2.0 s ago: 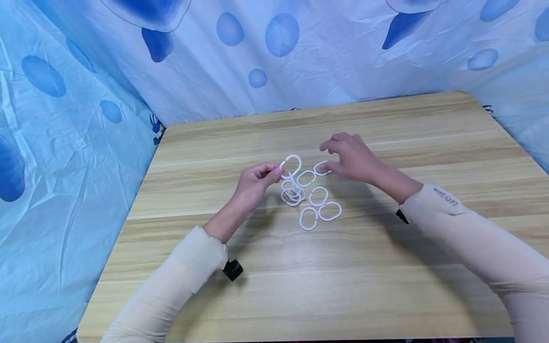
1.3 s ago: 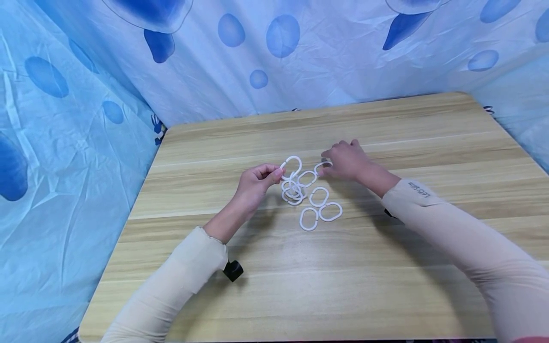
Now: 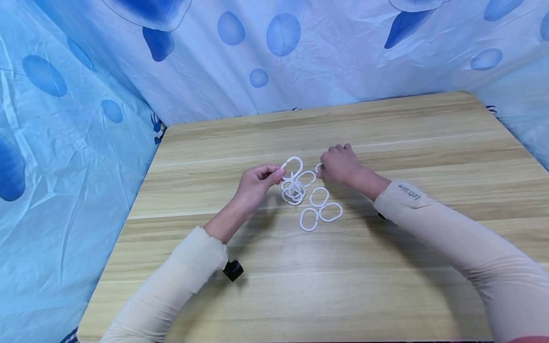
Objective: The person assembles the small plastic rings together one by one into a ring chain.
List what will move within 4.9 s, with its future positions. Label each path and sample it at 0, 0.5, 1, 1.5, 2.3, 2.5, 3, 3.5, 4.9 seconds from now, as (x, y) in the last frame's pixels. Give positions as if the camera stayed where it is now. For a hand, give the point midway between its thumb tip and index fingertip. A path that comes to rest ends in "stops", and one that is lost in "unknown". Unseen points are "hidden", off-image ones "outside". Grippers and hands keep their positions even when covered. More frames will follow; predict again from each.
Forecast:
white plastic ring: (323, 170) (324, 170) (323, 171) (326, 173) (325, 172) (325, 173) (324, 171) (323, 171) (314, 152)
right hand: (320, 174) (321, 171) (326, 170) (321, 172) (320, 170) (321, 171) (320, 171) (317, 171) (309, 150)

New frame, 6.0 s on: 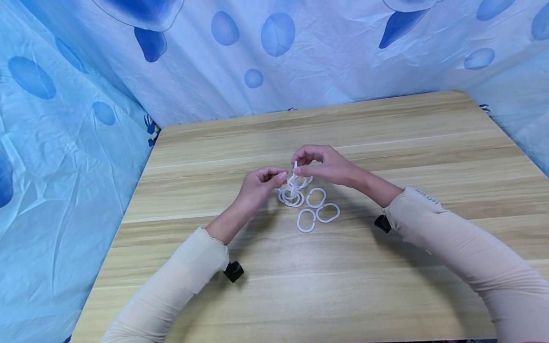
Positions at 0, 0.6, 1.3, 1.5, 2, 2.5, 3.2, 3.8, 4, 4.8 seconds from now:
white plastic ring: (296, 169) (297, 169) (293, 170) (288, 164) (285, 163) (281, 163) stops
right hand: (290, 168) (290, 167) (291, 163) (300, 157) (312, 168) (306, 170) (295, 180) (297, 184) (295, 180) (298, 175)

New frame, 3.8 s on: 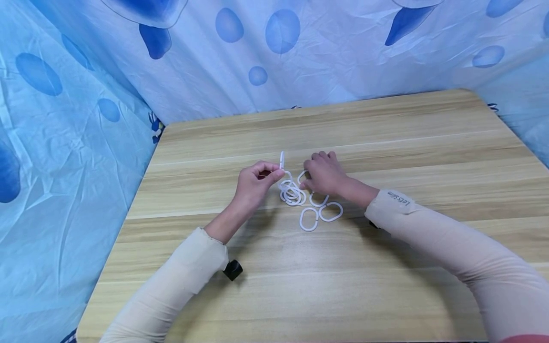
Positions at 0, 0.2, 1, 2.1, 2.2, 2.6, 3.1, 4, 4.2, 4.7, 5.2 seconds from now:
white plastic ring: (282, 161) (283, 162) (282, 163) (293, 165) (294, 165) (295, 167) (299, 178) hidden hidden hidden hidden
white plastic ring: (306, 178) (306, 178) (306, 175) (310, 144) (308, 145) (297, 152) (293, 163) (292, 173) (292, 173) (291, 179) (286, 174)
right hand: (300, 183) (298, 179) (301, 174) (305, 144) (303, 143) (291, 150) (287, 161) (286, 170) (287, 172) (285, 178) (303, 166)

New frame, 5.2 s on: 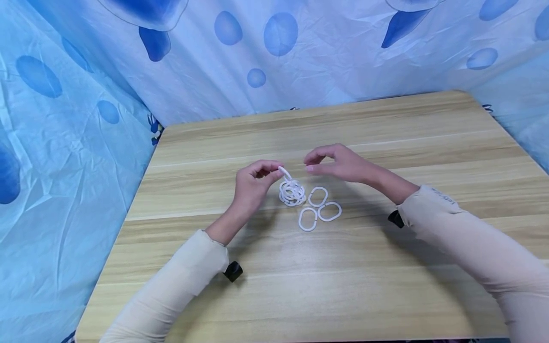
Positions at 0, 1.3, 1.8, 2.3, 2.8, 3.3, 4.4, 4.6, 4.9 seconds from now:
white plastic ring: (285, 173) (288, 168) (287, 167) (287, 167) (288, 169) (289, 170) (291, 171) (291, 172) (296, 184)
white plastic ring: (318, 196) (318, 196) (317, 197) (317, 197) (316, 178) (318, 168) (308, 169) stops
left hand: (278, 169) (277, 171) (275, 170) (275, 171) (276, 171) (277, 171) (280, 173) (281, 174) (286, 178)
right hand: (301, 166) (312, 195) (312, 202) (309, 199) (307, 180) (309, 169) (299, 172) (298, 172) (296, 177)

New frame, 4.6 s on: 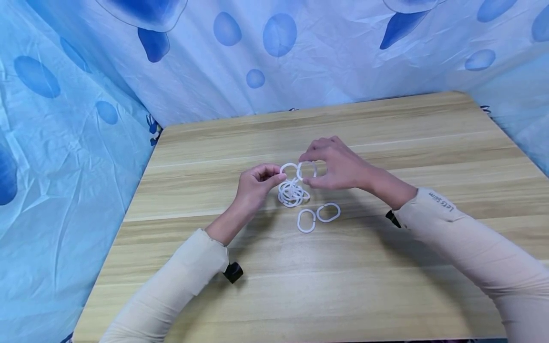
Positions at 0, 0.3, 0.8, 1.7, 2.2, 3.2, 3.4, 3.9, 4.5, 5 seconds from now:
white plastic ring: (290, 172) (294, 185) hidden hidden hidden hidden hidden hidden hidden hidden
white plastic ring: (307, 171) (304, 173) (304, 173) (292, 168) (290, 166) stops
right hand: (297, 173) (294, 177) (295, 176) (293, 169) (308, 173) (319, 203) (323, 213) (322, 215) (321, 215) (323, 209)

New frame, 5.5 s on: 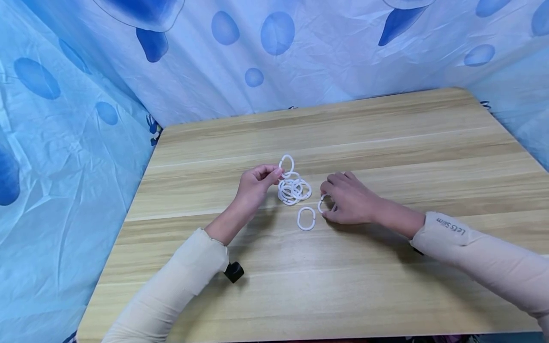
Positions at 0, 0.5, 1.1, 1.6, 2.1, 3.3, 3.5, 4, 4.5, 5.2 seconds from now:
white plastic ring: (287, 166) (288, 165) (290, 166) (293, 168) (294, 179) hidden hidden hidden hidden hidden
white plastic ring: (327, 204) (327, 177) (321, 160) (311, 162) (304, 170) (298, 172) (296, 168) (293, 163) (289, 161) (281, 155)
left hand: (278, 171) (277, 172) (278, 173) (281, 175) (285, 179) (281, 173) (283, 172) (284, 171) (278, 169) (272, 163)
right hand: (321, 205) (320, 177) (313, 162) (303, 164) (296, 171) (290, 174) (287, 169) (286, 166) (291, 163) (307, 203)

